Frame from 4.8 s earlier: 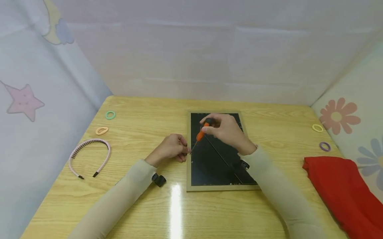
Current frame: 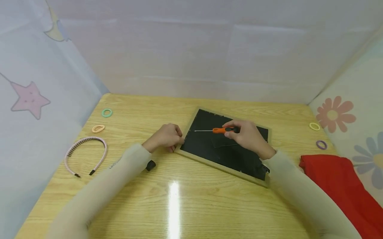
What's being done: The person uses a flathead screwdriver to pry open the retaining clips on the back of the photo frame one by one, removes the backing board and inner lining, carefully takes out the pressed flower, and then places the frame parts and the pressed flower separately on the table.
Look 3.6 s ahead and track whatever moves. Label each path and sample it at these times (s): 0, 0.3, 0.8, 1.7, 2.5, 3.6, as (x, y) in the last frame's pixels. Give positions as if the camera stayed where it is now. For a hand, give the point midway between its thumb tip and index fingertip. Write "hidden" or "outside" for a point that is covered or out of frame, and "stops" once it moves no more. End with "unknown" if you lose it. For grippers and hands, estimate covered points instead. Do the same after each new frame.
orange and black screwdriver: (218, 131) (218, 141) (215, 148) (213, 148) (200, 140) (201, 121)
left hand: (178, 140) (180, 150) (180, 146) stops
right hand: (219, 131) (220, 142) (217, 147) (216, 147) (196, 135) (197, 112)

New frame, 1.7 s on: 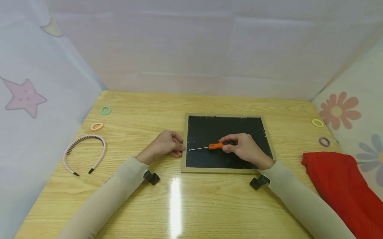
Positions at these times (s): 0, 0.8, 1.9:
orange and black screwdriver: (214, 146) (200, 138) (201, 119)
right hand: (216, 145) (196, 133) (197, 110)

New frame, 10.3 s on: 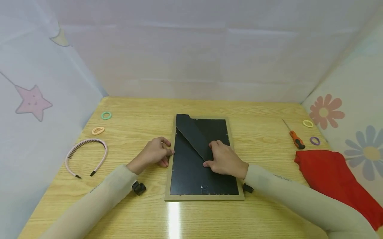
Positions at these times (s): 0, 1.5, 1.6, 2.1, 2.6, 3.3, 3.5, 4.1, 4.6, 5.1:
black backing board with stand: (203, 155) (206, 153) (206, 153) (206, 155) (211, 152) (227, 135) (237, 128) (258, 120) (257, 123) (258, 123)
right hand: (202, 155) (205, 150) (205, 151) (206, 150) (213, 147) (230, 132) (240, 126) (262, 117) (262, 119) (261, 121)

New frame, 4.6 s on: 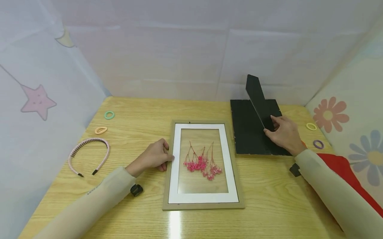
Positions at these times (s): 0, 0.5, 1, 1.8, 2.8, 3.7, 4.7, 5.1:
pale pink pressed flower sprig: (212, 166) (212, 166) (212, 166) (212, 166) (212, 166) (213, 164) (221, 157) (240, 152)
left hand: (167, 154) (166, 154) (167, 155) (168, 155) (167, 146) (166, 148) stops
right hand: (264, 123) (263, 124) (259, 127) (256, 127) (220, 159) (217, 166) (225, 155) (244, 153)

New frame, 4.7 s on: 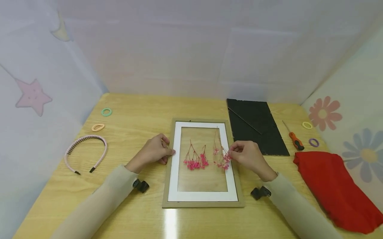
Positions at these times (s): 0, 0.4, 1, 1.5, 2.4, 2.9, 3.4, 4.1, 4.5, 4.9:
pale pink pressed flower sprig: (222, 155) (241, 149) (254, 172) (254, 177) stops
small bright pink pressed flower sprig: (203, 159) (203, 159) (203, 159) (203, 159) (203, 159) (203, 159) (203, 159) (207, 158) (210, 153) (218, 147)
right hand: (225, 153) (244, 150) (256, 170) (256, 176) (254, 162) (220, 151) (202, 155) (203, 161) (205, 157) (213, 152)

